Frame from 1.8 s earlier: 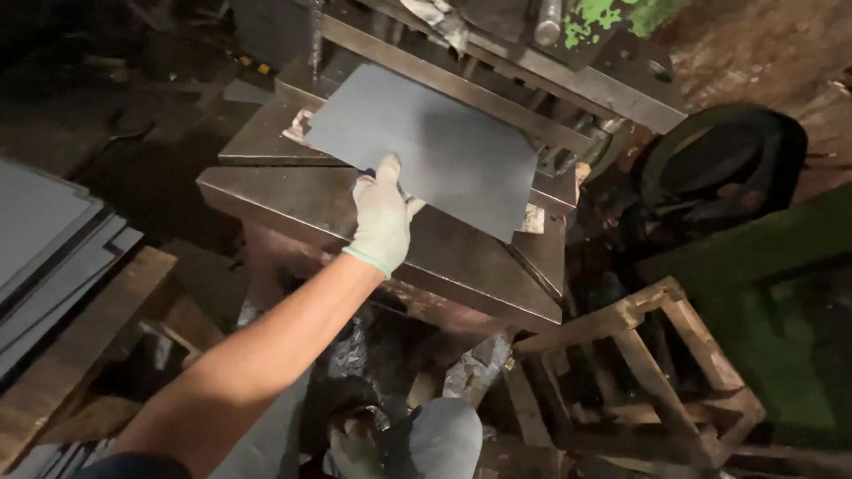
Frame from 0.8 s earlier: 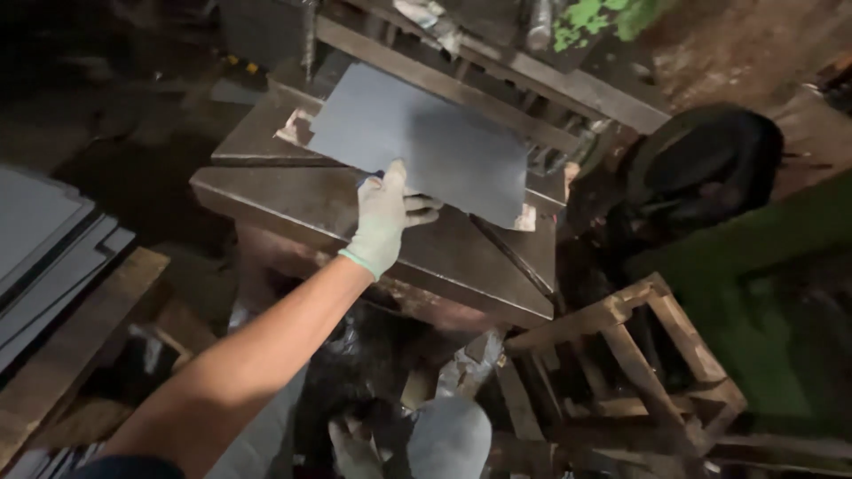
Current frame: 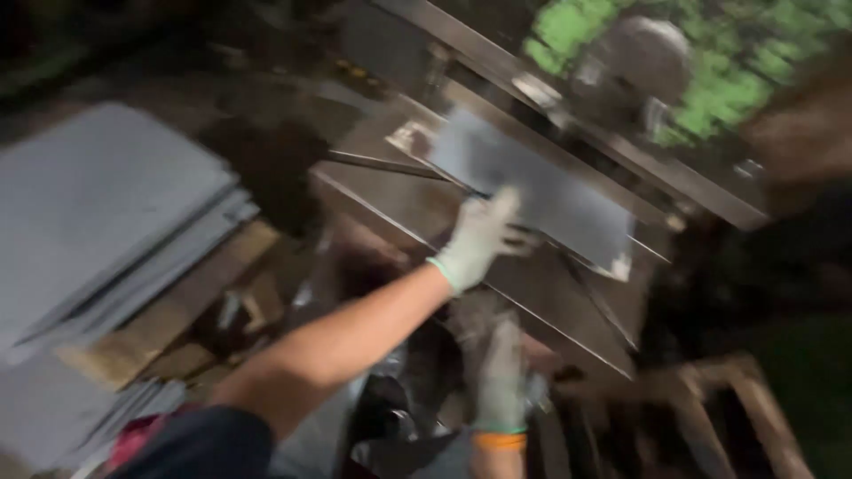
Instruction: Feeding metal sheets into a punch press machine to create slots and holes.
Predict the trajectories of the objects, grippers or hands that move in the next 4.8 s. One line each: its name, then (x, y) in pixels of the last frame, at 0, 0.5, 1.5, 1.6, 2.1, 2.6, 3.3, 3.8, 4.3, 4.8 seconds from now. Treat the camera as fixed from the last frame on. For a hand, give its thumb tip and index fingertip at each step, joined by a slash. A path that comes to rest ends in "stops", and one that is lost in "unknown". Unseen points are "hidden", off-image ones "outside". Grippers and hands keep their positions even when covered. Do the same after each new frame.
grey metal sheet: (530, 190) (521, 182) (444, 311) (443, 317) (428, 334) (438, 340) (513, 184) (537, 188) (538, 189) (564, 190)
grey metal sheet: (93, 213) (93, 213) (536, 172) (532, 176) (535, 179) (544, 190) (474, 289) (423, 315) (426, 340) (444, 216)
left hand: (515, 190)/(525, 206) (144, 250)/(60, 220) (525, 182)/(513, 191) (521, 190)/(510, 200) (524, 189)/(510, 199) (489, 261)/(474, 233) (484, 186)/(474, 192) (523, 202)/(518, 204) (514, 240)/(488, 233) (376, 187)/(392, 198)
right hand: (512, 311)/(500, 300) (546, 206)/(524, 192) (436, 383)/(464, 361) (433, 385)/(456, 356) (428, 405)/(441, 382) (465, 410)/(458, 387) (478, 346)/(468, 329) (439, 384)/(425, 363) (462, 411)/(457, 387) (543, 249)/(520, 244)

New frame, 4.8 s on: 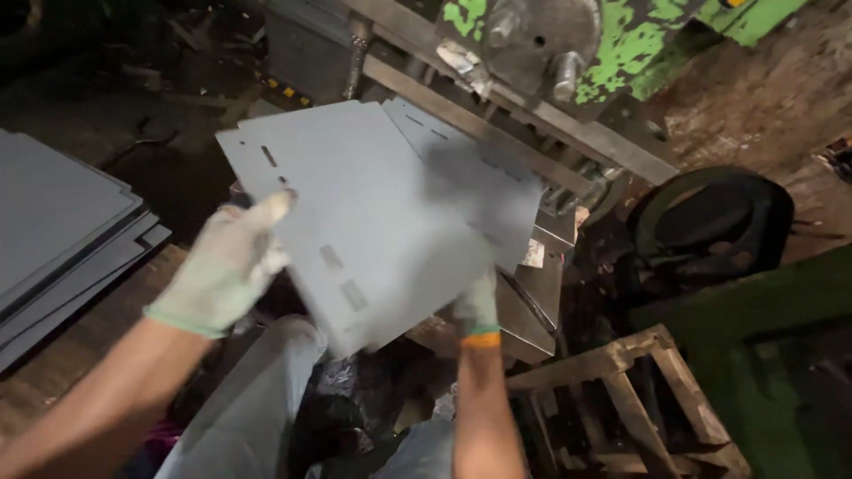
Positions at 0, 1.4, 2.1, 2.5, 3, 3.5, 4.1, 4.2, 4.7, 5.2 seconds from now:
grey metal sheet: (482, 180) (388, 265) hidden hidden hidden hidden hidden hidden hidden hidden
grey metal sheet: (357, 220) (460, 182) (398, 288) (381, 271) stops
grey metal sheet: (53, 213) (53, 213) outside (336, 218) (452, 177) (452, 179) (464, 206) (446, 246) (397, 335) (386, 323)
grey metal sheet: hidden hidden hidden (52, 227) (52, 227) (52, 227) outside outside (399, 192) (466, 181)
left hand: (284, 200)/(306, 210) (347, 216)/(363, 225) outside (276, 226)/(288, 227) (426, 190)/(417, 199) (417, 174)/(413, 181) (95, 350)/(56, 310) (73, 342)/(60, 328) (366, 202)/(365, 203) (446, 192)/(434, 197)
right hand: (474, 238)/(454, 236) (499, 210)/(487, 202) (430, 342)/(431, 323) (415, 333)/(411, 315) (418, 328)/(416, 314) (467, 279)/(447, 267) (479, 250)/(468, 238) (470, 294)/(461, 277) (430, 383)/(420, 363) (415, 392)/(407, 381)

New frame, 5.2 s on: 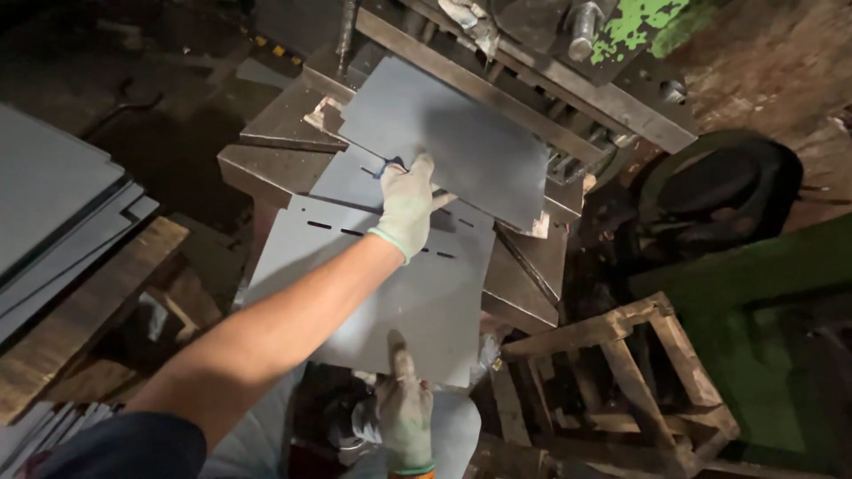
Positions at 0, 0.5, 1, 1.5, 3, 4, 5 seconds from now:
grey metal sheet: (370, 293) (367, 313) (290, 310) (419, 139) (350, 258) (383, 234) hidden
grey metal sheet: (446, 144) (444, 147) (435, 134) (361, 273) (379, 179) (437, 149) (408, 248)
grey metal sheet: (47, 193) (47, 193) (47, 193) (47, 193) (47, 193) (47, 193) outside
left hand: (428, 157)/(416, 162) (428, 153)/(412, 166) (235, 232)/(210, 258) (393, 155)/(383, 155) (300, 150)/(296, 167) (417, 156)/(410, 163) (43, 322)/outside
right hand: (401, 360)/(394, 350) (426, 372)/(426, 350) (497, 183)/(442, 194) (394, 338)/(381, 329) (441, 276)/(424, 267) (397, 296)/(389, 289) (419, 301)/(407, 297)

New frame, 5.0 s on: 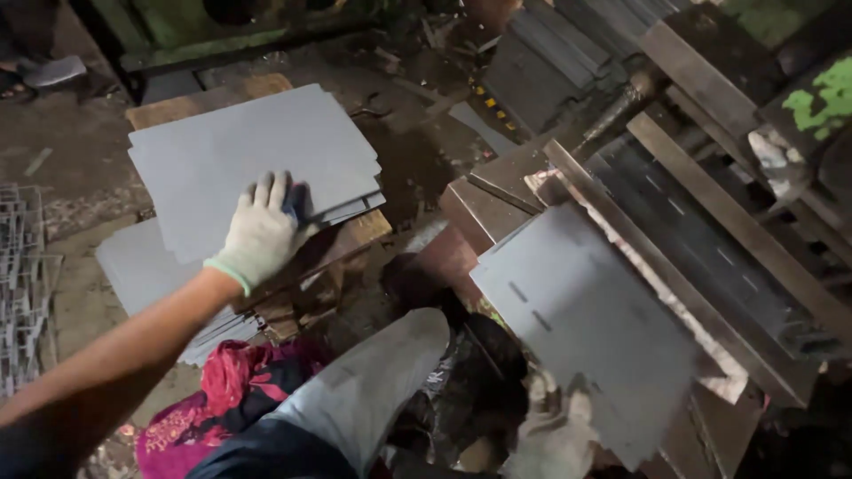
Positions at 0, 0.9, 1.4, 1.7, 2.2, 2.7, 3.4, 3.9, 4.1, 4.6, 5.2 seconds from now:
grey metal sheet: (588, 330) (566, 312) stops
grey metal sheet: (253, 166) (690, 291) (701, 266) (696, 271) (687, 280) (551, 342) (524, 345) (506, 367) (518, 359) (613, 274) (676, 254)
grey metal sheet: hidden (427, 180) (427, 180) (427, 180) (427, 180) (392, 154) (695, 261) (705, 277) (708, 277) (620, 320) (537, 361)
left hand: (314, 230)/(298, 184) (634, 272)/(632, 268) (665, 257)/(650, 260) (666, 254)/(652, 256) (336, 225)/(305, 193) (344, 119)/(359, 150) (665, 254)/(648, 257) (672, 270)/(653, 269) (582, 308)/(554, 296) (593, 233)/(579, 232) (671, 270)/(659, 267)
right hand: (590, 391)/(572, 377) (560, 393)/(556, 372) (558, 389)/(530, 367) (656, 382)/(628, 353) (714, 326)/(696, 301) (574, 427)/(578, 407) (508, 437)/(541, 428) (543, 461)/(541, 433) (591, 458)/(585, 424) (617, 380)/(590, 371) (519, 446)/(513, 416)

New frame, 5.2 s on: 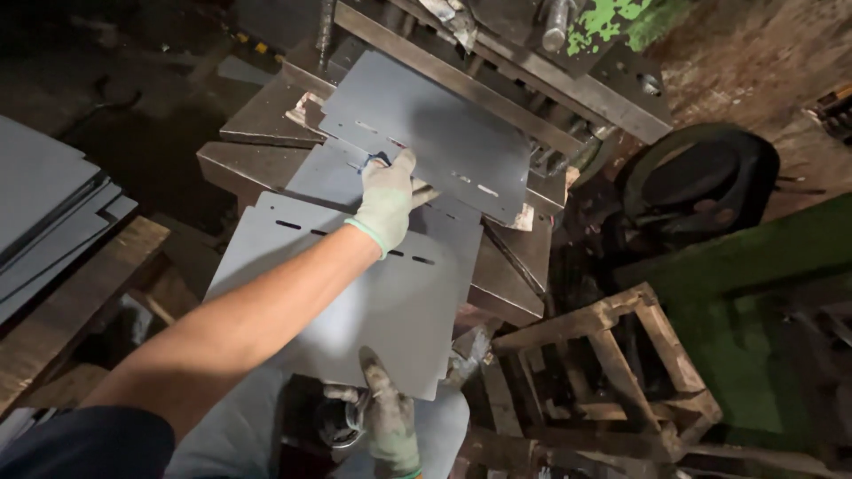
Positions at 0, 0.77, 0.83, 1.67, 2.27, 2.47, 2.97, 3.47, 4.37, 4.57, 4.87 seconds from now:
grey metal sheet: (429, 138) (371, 241) (371, 241) (371, 241) (371, 241) (371, 241) hidden hidden hidden hidden hidden
grey metal sheet: (346, 293) (323, 272) (308, 253) (427, 147) (411, 153) (409, 159) (389, 226) (353, 254) stops
grey metal sheet: (37, 186) (37, 186) (37, 186) (37, 186) (37, 186) (37, 186) outside outside (421, 163) (418, 161) (395, 168)
left hand: (412, 154)/(408, 156) (304, 226)/(311, 230) (265, 238)/(283, 225) (424, 168)/(419, 174) (409, 164)/(410, 167) (351, 191)/(350, 204) (1, 327)/outside outside/(12, 116) (416, 171)/(412, 178) (417, 169)/(414, 172) (398, 171)/(400, 173)
right hand: (373, 371)/(361, 349) (477, 255)/(440, 245) (499, 213)/(442, 217) (401, 317)/(388, 306) (410, 291)/(401, 285) (451, 211)/(439, 196) (414, 274)/(404, 263) (380, 328)/(374, 312) (381, 327)/(357, 319) (432, 293)/(410, 276) (476, 203)/(460, 189)

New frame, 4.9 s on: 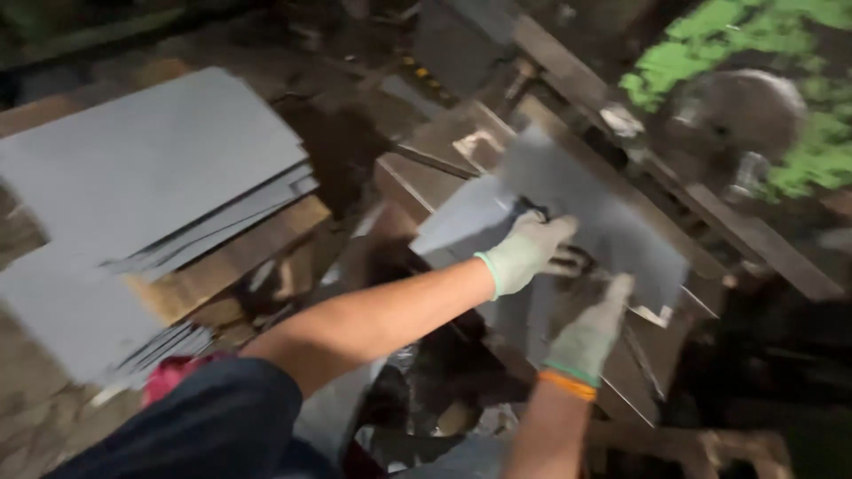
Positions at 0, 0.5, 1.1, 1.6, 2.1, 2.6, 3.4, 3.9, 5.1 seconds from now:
grey metal sheet: (592, 220) (605, 227) (525, 317) (501, 314) (498, 317) (488, 308) (479, 326) (490, 373) (485, 352)
grey metal sheet: (153, 166) (153, 166) (153, 166) (163, 151) (162, 150) (162, 150) (182, 147) (473, 192) (615, 231)
left hand: (570, 221)/(563, 223) (253, 218)/(238, 174) (256, 172)/(217, 137) (237, 174)/(225, 160) (230, 181)/(183, 153) (225, 172)/(170, 145) (239, 218)/(233, 188) (427, 159)/(434, 165) (589, 226)/(572, 229)
right hand: (631, 280)/(612, 260) (611, 264)/(586, 247) (525, 363)/(517, 350) (512, 369)/(503, 354) (500, 353)/(488, 345) (492, 368)/(480, 355) (478, 373)/(463, 368) (479, 417)/(500, 407) (453, 428)/(476, 407)

